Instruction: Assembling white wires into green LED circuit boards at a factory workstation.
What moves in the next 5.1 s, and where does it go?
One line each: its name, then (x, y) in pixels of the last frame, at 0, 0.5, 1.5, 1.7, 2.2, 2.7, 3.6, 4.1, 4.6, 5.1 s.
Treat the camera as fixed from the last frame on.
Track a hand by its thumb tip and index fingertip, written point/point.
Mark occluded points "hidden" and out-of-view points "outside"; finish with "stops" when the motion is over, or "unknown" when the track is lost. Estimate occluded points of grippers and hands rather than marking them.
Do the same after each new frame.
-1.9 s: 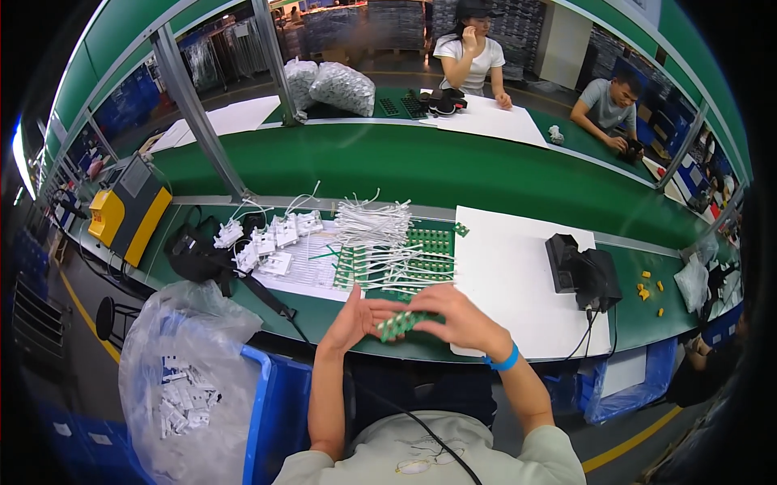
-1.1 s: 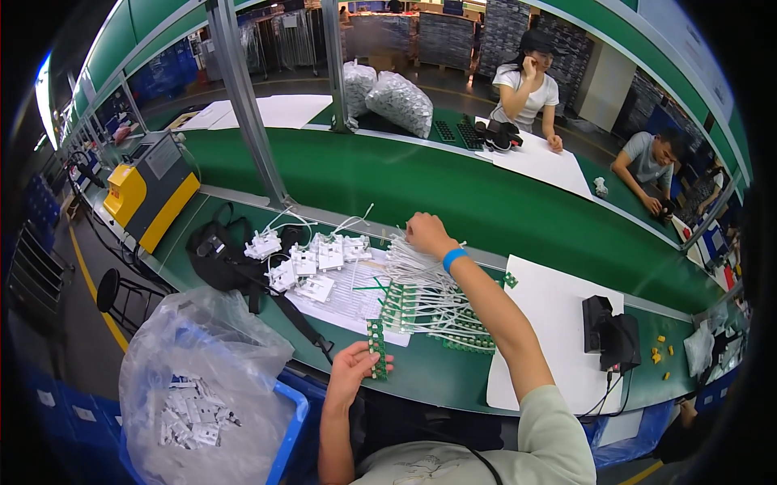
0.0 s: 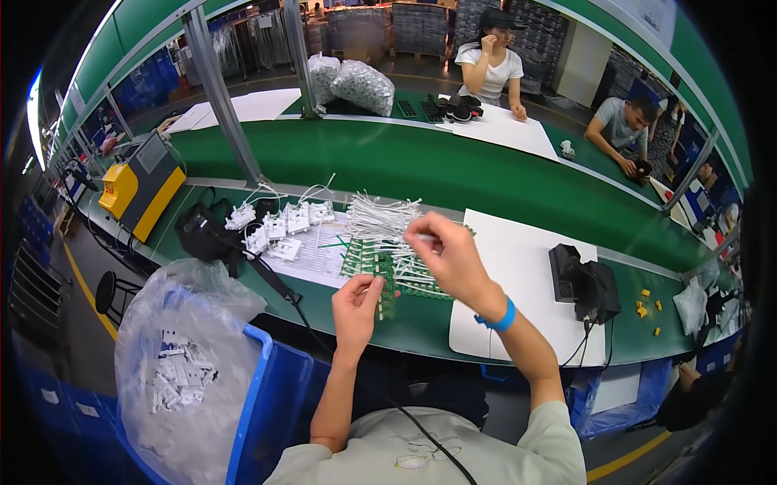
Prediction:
green circuit board strip: (386, 286) (408, 307) (433, 310) (444, 303) (385, 296) (359, 295) (366, 267) (378, 261) (379, 269) (376, 271)
white connector wire: (425, 238) (430, 278) (458, 284) (468, 276) (398, 263) hidden hidden hidden hidden hidden
white connector wire: hidden hidden hidden hidden hidden hidden (406, 162) (397, 243) (403, 250) (403, 250)
left hand: (378, 281)/(382, 280) (405, 301)/(392, 275) (429, 307)/(423, 284) (440, 301)/(435, 279) (380, 288)/(371, 274) (352, 286)/(346, 274) (358, 260)/(356, 251) (370, 257)/(364, 245) (368, 262)/(371, 254) (362, 263)/(365, 256)
right hand: (410, 234)/(411, 232) (411, 278)/(415, 276) (437, 283)/(440, 282) (449, 275)/(451, 277) (385, 258)/(394, 253) (360, 212)/(365, 209) (396, 159)/(395, 157) (382, 245)/(385, 240) (385, 257)/(390, 250) (385, 252)/(396, 247)

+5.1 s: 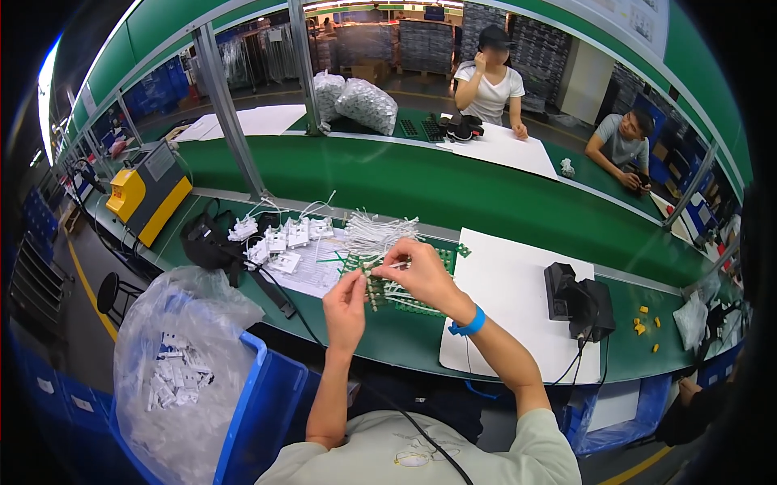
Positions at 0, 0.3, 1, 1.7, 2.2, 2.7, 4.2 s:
green circuit board strip: (369, 284) (314, 290) (330, 279) (363, 275) (365, 279) (373, 279) (344, 281)
white connector wire: hidden (318, 259) (332, 249) (371, 244) hidden hidden (346, 252)
white connector wire: (396, 264) (325, 266) (338, 253) (376, 251) hidden hidden (351, 257)
white connector wire: hidden hidden (414, 185) (386, 264) (388, 266) (396, 266) (356, 263)
left hand: (356, 276)/(360, 270) (296, 285)/(301, 280) (310, 275)/(318, 269) (352, 273)/(352, 261) (358, 281)/(353, 265) (366, 280)/(364, 268) (331, 282)/(326, 271)
right hand: (378, 266)/(389, 262) (388, 235)/(389, 230) (412, 177)/(412, 177) (370, 269)/(373, 263) (370, 271)/(375, 268) (376, 274)/(388, 268) (408, 205)/(402, 202)

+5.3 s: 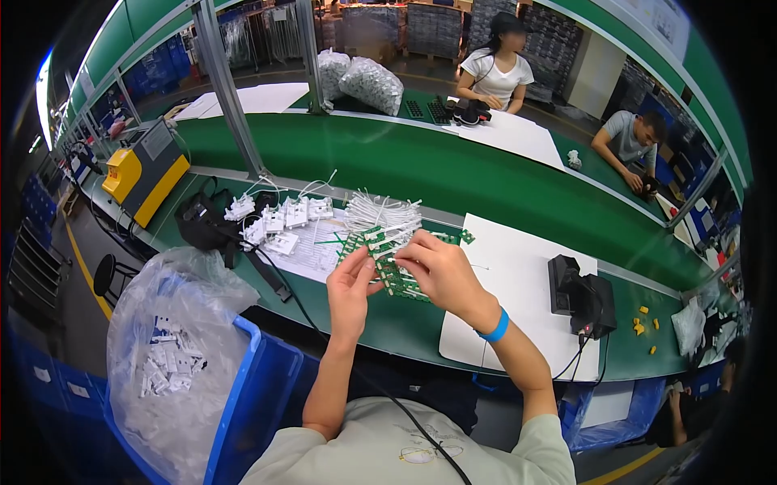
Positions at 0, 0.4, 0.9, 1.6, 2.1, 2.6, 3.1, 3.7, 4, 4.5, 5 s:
green circuit board strip: (384, 259) (383, 262) (384, 258) (395, 258) (297, 264) (281, 274) (348, 259) (353, 262) (356, 263) (355, 262) (361, 259)
white connector wire: hidden hidden hidden hidden (291, 235) (277, 243) (354, 228) (363, 231) (365, 231) hidden hidden
white connector wire: hidden hidden hidden hidden (300, 242) (284, 249) (359, 235) (368, 237) (370, 238) hidden hidden
white connector wire: hidden hidden hidden hidden (308, 247) (292, 255) (364, 243) (373, 244) (374, 246) hidden hidden
white connector wire: (419, 262) (411, 267) (411, 259) (422, 254) (315, 253) (300, 260) (368, 250) hidden hidden hidden hidden
white connector wire: hidden hidden hidden hidden hidden hidden (397, 212) (384, 269) (384, 270) (387, 269) (392, 267)
left hand: (369, 259)/(368, 245) (369, 262)/(366, 246) (376, 271)/(368, 245) (386, 268)/(379, 246) (292, 272)/(280, 257) (276, 279)/(266, 266) (336, 264)/(331, 247) (348, 272)/(342, 253) (352, 280)/(342, 255) (355, 282)/(344, 253) (361, 279)/(351, 250)
right hand: (403, 259)/(404, 254) (397, 268)/(400, 263) (396, 266)/(399, 262) (399, 261)/(414, 254) (400, 220)/(397, 217) (393, 201)/(390, 199) (384, 216)/(391, 221) (372, 274)/(373, 269) (370, 274)/(370, 272) (369, 275)/(370, 271) (375, 271)/(379, 268)

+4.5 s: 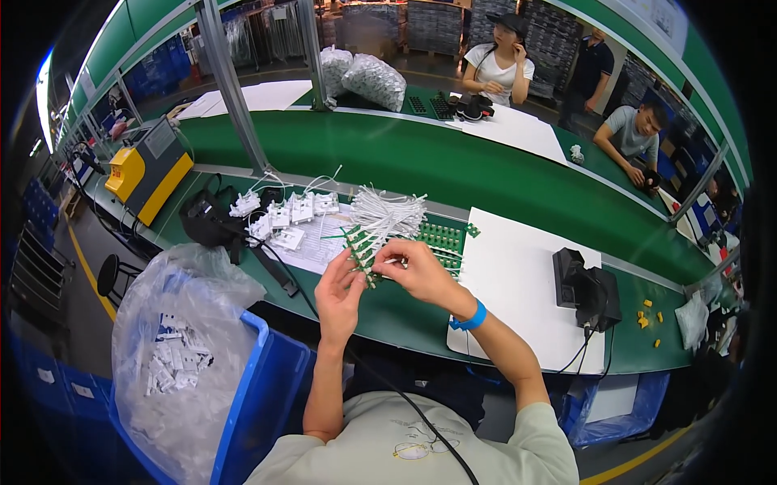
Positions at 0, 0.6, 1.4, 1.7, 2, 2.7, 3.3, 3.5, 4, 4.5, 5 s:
green circuit board strip: (362, 255) (367, 252) (373, 254) (372, 257) (373, 265) (389, 265) (361, 258) (320, 265) (304, 265) (322, 262) (309, 267)
white connector wire: (393, 262) (398, 259) (401, 260) (402, 264) (404, 271) (417, 269) (389, 258) (340, 256) (326, 257) (341, 252) hidden
white connector wire: hidden hidden hidden hidden hidden hidden hidden hidden (387, 192) (395, 178) (385, 189)
left hand: (362, 275)/(350, 246) (368, 272)/(357, 243) (373, 272)/(362, 243) (372, 277)/(362, 248) (376, 283)/(364, 254) (388, 278)/(381, 253) (360, 276)/(349, 255) (323, 276)/(305, 258) (305, 276)/(289, 260) (319, 271)/(314, 255) (307, 274)/(305, 258)
right hand: (375, 268)/(377, 264) (382, 263)/(386, 260) (385, 266)/(392, 261) (386, 269)/(392, 264) (389, 275)/(393, 273) (403, 271)/(409, 269) (377, 255)/(382, 252) (378, 204)/(383, 204) (385, 197)/(394, 198) (394, 185)/(405, 190) (394, 193)/(395, 194)

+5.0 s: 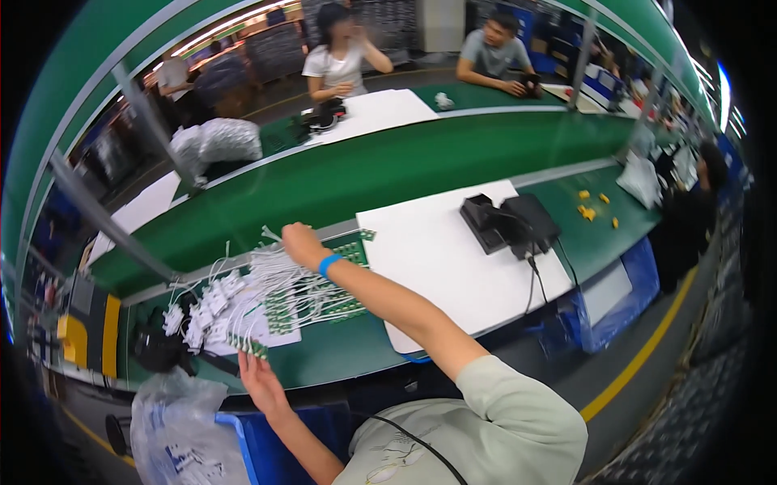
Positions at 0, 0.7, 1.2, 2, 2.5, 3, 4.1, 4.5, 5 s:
green circuit board strip: (248, 346) (255, 336) (269, 329) (258, 318) (262, 311) (268, 307) stops
white connector wire: (278, 239) (272, 210) (282, 211) (286, 309) (297, 311) (302, 304) stops
left hand: (249, 353)/(242, 340) (259, 345)/(249, 329) (270, 342)/(262, 327) (264, 336)/(248, 318) (280, 332)/(254, 311) (288, 330)/(262, 309) (287, 328)/(269, 313) stops
right hand: (288, 238)/(289, 238) (283, 219)/(282, 215) (284, 212)/(281, 214) (281, 313)/(278, 308) (286, 321)/(288, 312) (291, 317)/(296, 310) (293, 316)/(297, 312) (293, 321)/(299, 316) (289, 320)/(299, 308)

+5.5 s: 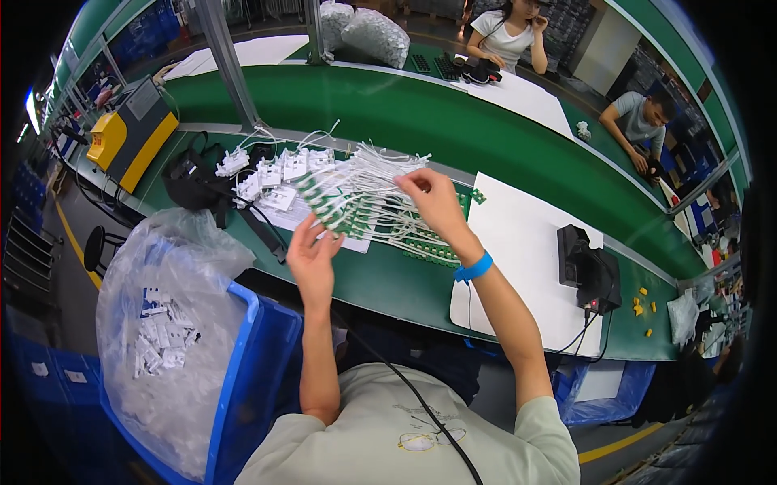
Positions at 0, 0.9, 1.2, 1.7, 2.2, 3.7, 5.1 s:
green circuit board strip: (323, 205) (292, 200) (306, 192) (327, 190) (339, 194) (335, 235) (330, 240)
white connector wire: (350, 209) (320, 194) (336, 190) hidden hidden hidden hidden
white connector wire: hidden (395, 141) (358, 159) (368, 214) (378, 213) (367, 255) hidden
left hand: (329, 232)/(317, 211) (303, 224)/(290, 209) (315, 217)/(301, 200) (331, 221)/(319, 198) (341, 221)/(333, 199) (336, 253)/(326, 239) (385, 212)/(378, 209)
right hand: (394, 186)/(402, 187) (381, 135)/(382, 131) (348, 178)/(353, 173) (355, 219)/(359, 214) (361, 219)/(373, 212) (458, 256)/(460, 250) (416, 230)/(418, 225)

